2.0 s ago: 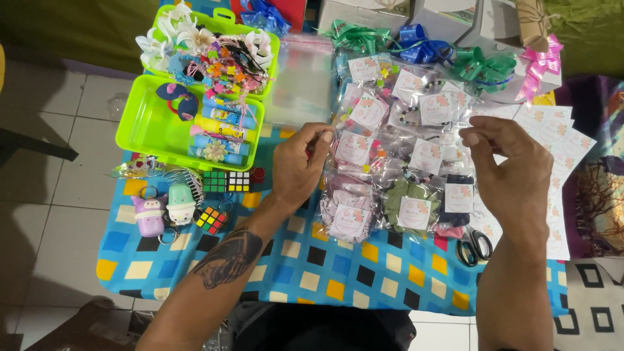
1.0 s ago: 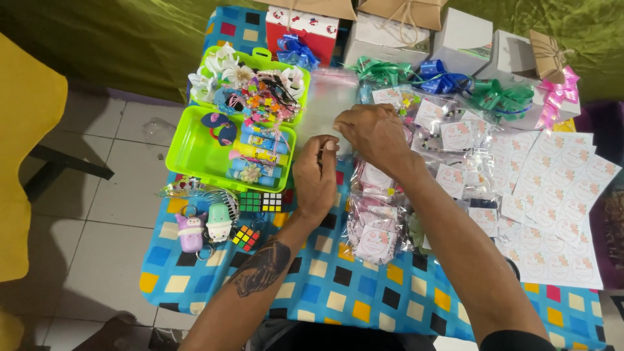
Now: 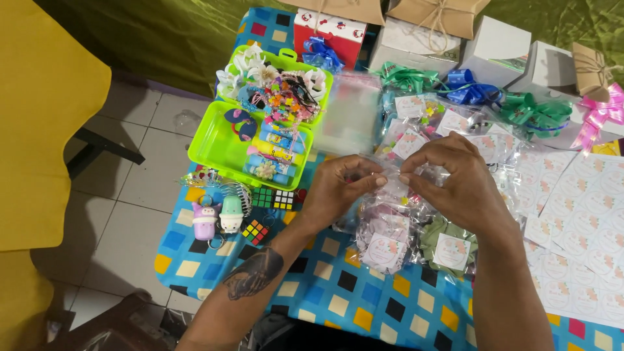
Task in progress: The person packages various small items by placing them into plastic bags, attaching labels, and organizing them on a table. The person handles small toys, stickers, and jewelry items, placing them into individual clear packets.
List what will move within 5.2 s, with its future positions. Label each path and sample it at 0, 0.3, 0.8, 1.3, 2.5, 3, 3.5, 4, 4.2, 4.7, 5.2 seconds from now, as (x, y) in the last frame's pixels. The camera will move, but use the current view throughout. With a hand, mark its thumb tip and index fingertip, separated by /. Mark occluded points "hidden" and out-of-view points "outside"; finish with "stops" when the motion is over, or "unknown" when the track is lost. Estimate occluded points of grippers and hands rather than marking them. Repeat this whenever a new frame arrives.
clear plastic bag: (382, 193) (384, 195) (381, 188) (373, 205) (404, 197) (395, 200) (387, 210) (389, 213) (398, 186) (401, 187) (407, 183)
pink hair tie with colorful beads: hidden hidden hidden hidden (406, 172) (395, 194) (395, 214) (388, 216) (394, 201) (397, 200) (393, 192)
left hand: (386, 182)/(383, 175) (388, 187)/(386, 167) (385, 191)/(389, 143) (377, 176)/(375, 174) (395, 201)/(395, 194) (388, 186)/(390, 182) (386, 185)/(386, 184) (383, 183)/(388, 175) (384, 185)/(381, 182) (385, 181)/(383, 177) (389, 190)/(393, 183)
right hand: (405, 178)/(404, 171) (407, 186)/(410, 182) (408, 188)/(411, 194) (331, 144)/(324, 138) (422, 178)/(420, 174) (411, 186)/(407, 182) (412, 175)/(400, 185) (411, 188)/(388, 185) (423, 186)/(417, 176) (427, 186)/(416, 175) (450, 166)/(441, 162)

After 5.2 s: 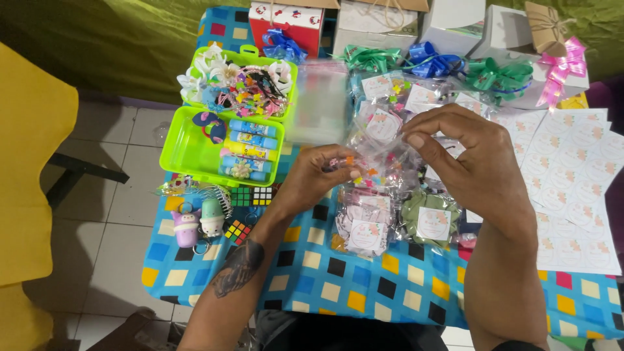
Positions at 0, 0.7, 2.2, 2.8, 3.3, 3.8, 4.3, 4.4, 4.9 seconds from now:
pink hair tie with colorful beads: (363, 172) (354, 166) (355, 166) (356, 169) (348, 168) (349, 163) (350, 159) stops
white floral label card: hidden hidden (533, 153) (403, 125) (368, 161) stops
left hand: (361, 172)/(365, 163) (362, 170)/(357, 158) (362, 170)/(363, 162) (363, 172)/(365, 161) (362, 172)/(362, 159) (353, 162)/(364, 158) (350, 156)/(360, 151) (347, 153)/(360, 149) (360, 173)/(362, 152)
right hand: (411, 138)/(402, 135) (522, 204)/(527, 180) (549, 155)/(566, 146) (416, 135)/(412, 122) (376, 160)/(366, 156) (386, 149)/(376, 140) (378, 152)/(374, 148) (379, 156)/(377, 145) (383, 147)/(378, 145)

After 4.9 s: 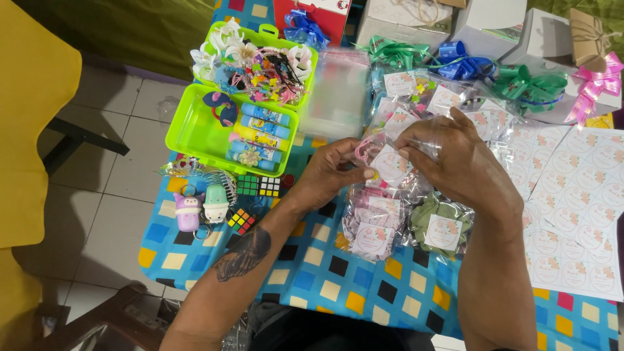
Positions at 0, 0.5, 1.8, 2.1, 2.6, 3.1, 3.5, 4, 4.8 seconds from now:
clear plastic bag: (390, 158) (384, 154) (372, 139) (367, 142) (361, 142) (348, 143) (347, 143) (455, 91) (455, 91)
pink hair tie with colorful beads: (368, 156) (368, 152) (357, 144) (351, 147) (350, 156) (329, 149) (332, 149) (446, 102) (446, 102)
white floral label card: (389, 164) (383, 162) (374, 144) (370, 146) (363, 144) (351, 143) (351, 143) (458, 87) (458, 87)
left hand: (374, 174)/(379, 153) (367, 157)/(370, 141) (350, 136)/(345, 121) (363, 148)/(352, 123) (332, 126)/(337, 123) (351, 139)/(342, 127) (351, 141)/(340, 124) (356, 149)/(361, 133) (363, 160)/(349, 175)
right hand: (403, 151)/(397, 148) (407, 143)/(411, 144) (393, 126)/(403, 123) (376, 151)/(380, 136) (378, 135)/(374, 143) (360, 153)/(372, 157) (362, 152)/(371, 158) (501, 95)/(508, 81) (342, 119)/(341, 121)

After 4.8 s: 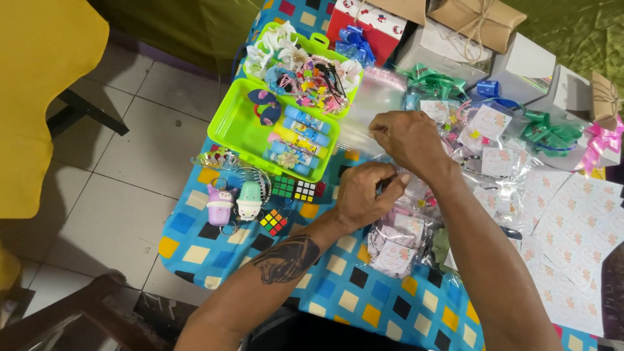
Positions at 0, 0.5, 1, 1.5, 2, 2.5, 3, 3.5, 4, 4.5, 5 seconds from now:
clear plastic bag: (371, 112) (384, 158) (417, 164) (430, 190) (422, 200) (414, 210) (401, 189) (388, 188) (425, 193) (447, 196) (455, 206)
black hair tie: (330, 78) (330, 78) (330, 78) (330, 78) (330, 78) (330, 78) (330, 78) (335, 84) (421, 72) (449, 187) (451, 192)
left hand: (407, 178)/(389, 190) (369, 134)/(397, 136) (419, 186)/(424, 182) (414, 187)/(418, 165) (413, 190)/(400, 190) (412, 182)/(408, 181) (400, 163)/(398, 159) (390, 160)/(390, 163) (421, 181)/(415, 178) (424, 202)/(422, 195) (431, 214)/(432, 202)
right hand: (379, 135)/(378, 136) (399, 163)/(394, 163) (430, 176)/(434, 159) (439, 173)/(442, 174) (432, 178)/(428, 176) (423, 193)/(425, 194) (359, 94)/(365, 72) (345, 106)/(348, 103) (458, 66)/(455, 64) (482, 173)/(482, 162) (480, 181)/(473, 166)

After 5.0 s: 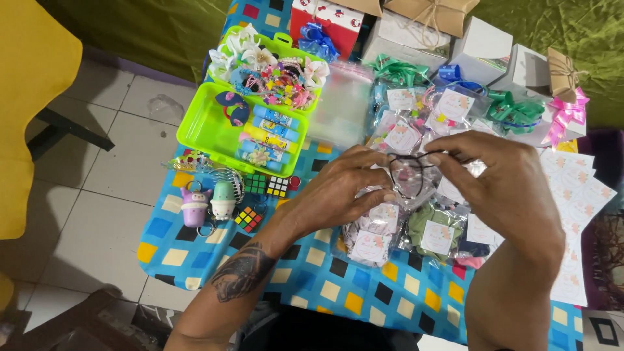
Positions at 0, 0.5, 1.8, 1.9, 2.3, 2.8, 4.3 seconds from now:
clear plastic bag: (409, 185) (407, 186) (402, 162) (394, 164) (383, 161) (385, 164) (403, 171)
black hair tie: (409, 174) (411, 181) (375, 162) (370, 159) (360, 150) (362, 152) (379, 171)
left hand: (393, 197)/(395, 186) (394, 194)/(395, 194) (382, 168)/(384, 168) (375, 161)/(374, 165) (367, 152)/(365, 148) (370, 156)/(369, 150) (389, 177)/(391, 155)
right hand: (434, 160)/(427, 146) (443, 180)/(428, 166) (474, 152)/(477, 144) (517, 156)/(515, 152) (501, 231)/(515, 215) (531, 206)/(530, 208) (418, 175)/(425, 166)

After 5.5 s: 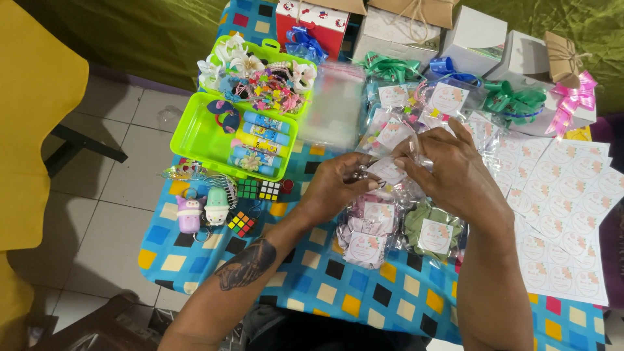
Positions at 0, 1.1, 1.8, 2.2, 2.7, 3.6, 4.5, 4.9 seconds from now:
clear plastic bag: (392, 168) (368, 162) (365, 150) (368, 146) (364, 148) (491, 107) (435, 129) (415, 137)
black hair tie: (364, 173) (359, 149) (358, 145) (359, 143) (352, 144) (465, 115) hidden hidden
white floral label card: (387, 171) (368, 164) (366, 155) (368, 151) (362, 153) (489, 106) (433, 127) (414, 135)
left hand: (378, 184)/(381, 165) (351, 144)/(354, 140) (336, 142)/(325, 107) (346, 143)/(343, 121) (369, 161)/(357, 132) (337, 141)/(343, 125) (346, 151)/(347, 157) (342, 148)/(333, 167)
right hand: (400, 163)/(399, 155) (385, 147)/(386, 145) (391, 142)/(391, 125) (391, 138)/(394, 120) (384, 145)/(390, 129) (496, 117)/(521, 100) (367, 128)/(355, 120) (341, 121)/(347, 135)

